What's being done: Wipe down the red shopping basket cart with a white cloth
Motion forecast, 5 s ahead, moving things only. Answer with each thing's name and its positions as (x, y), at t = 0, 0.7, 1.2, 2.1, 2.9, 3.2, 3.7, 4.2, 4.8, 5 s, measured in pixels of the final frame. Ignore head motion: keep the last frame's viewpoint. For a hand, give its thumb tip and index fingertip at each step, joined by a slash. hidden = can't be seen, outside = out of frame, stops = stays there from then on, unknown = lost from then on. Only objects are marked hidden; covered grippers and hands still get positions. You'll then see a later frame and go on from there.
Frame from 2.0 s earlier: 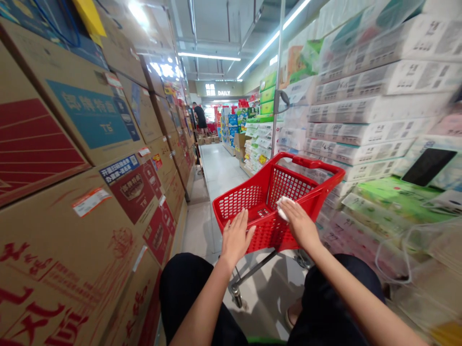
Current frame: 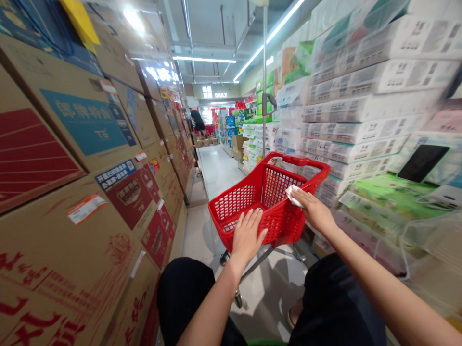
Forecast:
red shopping basket cart: (264, 205) (261, 203) (260, 203) (264, 205) (263, 207) (261, 208) (257, 208) (247, 204) stops
white cloth: (292, 194) (273, 206) (270, 208) (281, 204) (282, 209) (277, 221) (277, 209) (265, 218) (267, 229) (283, 210)
left hand: (266, 229)/(264, 211) (269, 231)/(263, 210) (271, 233)/(262, 210) (268, 238)/(260, 211) (270, 250)/(264, 221) (272, 254)/(266, 225) (280, 252)/(274, 222) (260, 245)/(254, 211) (259, 245)/(256, 216) (263, 242)/(258, 214)
right hand: (304, 207)/(289, 193) (287, 218)/(271, 204) (285, 221)/(269, 206) (295, 217)/(278, 203) (292, 223)/(278, 206) (290, 234)/(274, 218) (285, 216)/(272, 203) (277, 224)/(261, 214) (275, 240)/(262, 223) (291, 224)/(285, 206)

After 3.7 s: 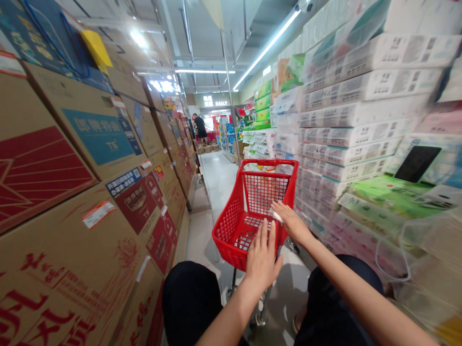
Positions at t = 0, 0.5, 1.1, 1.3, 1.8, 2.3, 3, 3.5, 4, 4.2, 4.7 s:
red shopping basket cart: (256, 211) (246, 208) (246, 206) (247, 204) (250, 196) (246, 185) (248, 182) (252, 184) (248, 184) (251, 186) (255, 191)
white cloth: (276, 211) (264, 221) (267, 231) (281, 212) (286, 209) (286, 198) (281, 196) (276, 202) (283, 203) (291, 198) (301, 203)
left hand: (280, 253)/(273, 223) (260, 247)/(253, 214) (259, 248)/(255, 219) (263, 245)/(258, 217) (266, 234)/(262, 206) (271, 223)/(268, 195) (278, 216)/(273, 193) (275, 218)/(272, 195) (279, 219)/(277, 194) (268, 206)/(265, 192) (282, 212)/(276, 190)
right hand: (284, 219)/(271, 206) (276, 226)/(260, 217) (275, 242)/(261, 226) (289, 226)/(283, 208) (293, 221)/(284, 208) (293, 209)/(284, 198) (288, 202)/(279, 194) (288, 209)/(277, 200) (294, 214)/(283, 203) (298, 209)/(289, 196) (303, 214)/(297, 200)

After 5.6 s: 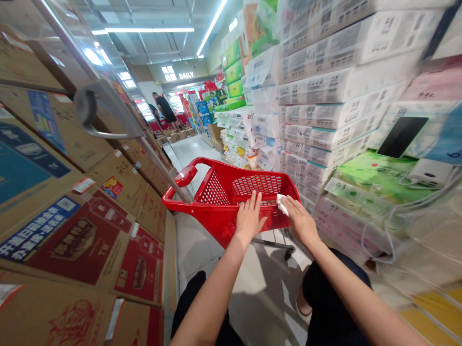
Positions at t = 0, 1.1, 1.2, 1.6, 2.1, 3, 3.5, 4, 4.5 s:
red shopping basket cart: (235, 200) (237, 197) (236, 198) (237, 196) (237, 197) (237, 197) (241, 196) (243, 195) (245, 193)
white cloth: (282, 203) (258, 204) (271, 202) (258, 203) (259, 205) (279, 200) (245, 202) (245, 198) (238, 200)
left hand: (265, 218)/(260, 194) (253, 216)/(252, 193) (254, 216)/(250, 193) (253, 215)/(253, 193) (254, 217)/(252, 194) (231, 212)/(228, 197) (231, 214)/(228, 193) (234, 211)/(232, 190) (236, 211)/(234, 189)
right hand: (290, 214)/(281, 199) (264, 216)/(253, 202) (278, 213)/(267, 199) (262, 216)/(252, 201) (267, 217)/(256, 202) (287, 210)/(277, 195) (255, 216)/(241, 201) (254, 210)/(242, 196) (245, 214)/(232, 199)

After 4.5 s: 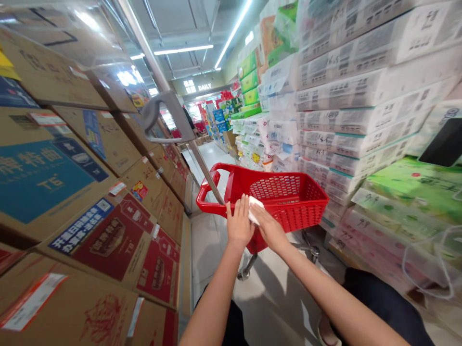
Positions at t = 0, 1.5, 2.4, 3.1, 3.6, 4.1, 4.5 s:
red shopping basket cart: (261, 202) (248, 199) (233, 202) (228, 204) (228, 201) (225, 202) (226, 207)
white cloth: (255, 209) (296, 212) (276, 217) (275, 212) (268, 220) (268, 220) (278, 204)
left hand: (252, 220)/(250, 197) (254, 222)/(252, 204) (253, 224)/(255, 217) (251, 229)/(252, 213) (266, 231)/(268, 220) (266, 233)/(270, 223) (269, 235)/(272, 223)
right hand: (262, 224)/(249, 208) (305, 221)/(294, 209) (288, 230)/(273, 218) (285, 223)/(272, 212) (276, 233)/(268, 219) (275, 237)/(265, 220) (283, 217)/(278, 203)

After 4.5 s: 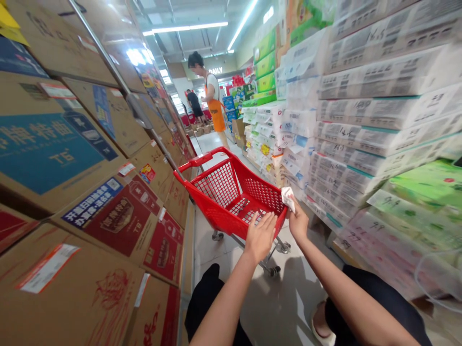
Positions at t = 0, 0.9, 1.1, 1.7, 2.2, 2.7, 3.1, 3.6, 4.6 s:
red shopping basket cart: (233, 196) (232, 197) (233, 198) (231, 198) (230, 199) (232, 199) (243, 199) (253, 196) (263, 197)
white cloth: (287, 198) (285, 219) (289, 206) (288, 196) (285, 198) (286, 204) (276, 220) (274, 197) (274, 211)
left hand: (276, 229)/(279, 217) (280, 233)/(283, 217) (279, 235)/(284, 218) (279, 238)/(284, 218) (281, 242)/(284, 220) (280, 240)/(279, 220) (257, 230)/(251, 213) (263, 229)/(257, 211) (263, 237)/(248, 210)
right hand: (291, 212)/(287, 197) (281, 232)/(283, 216) (289, 217)/(289, 201) (290, 208)/(282, 195) (290, 211)/(278, 203) (291, 216)/(279, 211) (289, 238)/(271, 231) (283, 206)/(267, 200) (284, 221)/(266, 214)

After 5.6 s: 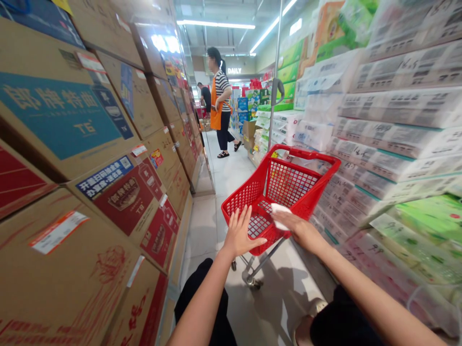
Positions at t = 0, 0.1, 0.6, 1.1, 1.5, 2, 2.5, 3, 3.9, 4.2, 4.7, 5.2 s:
white cloth: (279, 214) (295, 202) (286, 208) (278, 216) (276, 219) (279, 214) (283, 205) (305, 191) (298, 198) (268, 222) (272, 220) (262, 228)
left hand: (263, 239)/(250, 208) (263, 239)/(251, 208) (264, 240)/(251, 208) (265, 240)/(252, 208) (280, 245)/(266, 211) (275, 238)/(267, 216) (269, 234)/(260, 216) (275, 242)/(266, 216) (275, 245)/(265, 218) (275, 246)/(263, 218) (279, 248)/(264, 215) (267, 243)/(253, 214)
right hand: (292, 228)/(273, 217) (303, 216)/(286, 205) (296, 221)/(278, 211) (290, 225)/(272, 217) (285, 232)/(268, 221) (294, 226)/(274, 216) (288, 217)/(274, 209) (306, 204)/(294, 194) (303, 212)/(289, 200) (277, 238)/(263, 224) (279, 235)/(265, 222) (271, 243)/(254, 231)

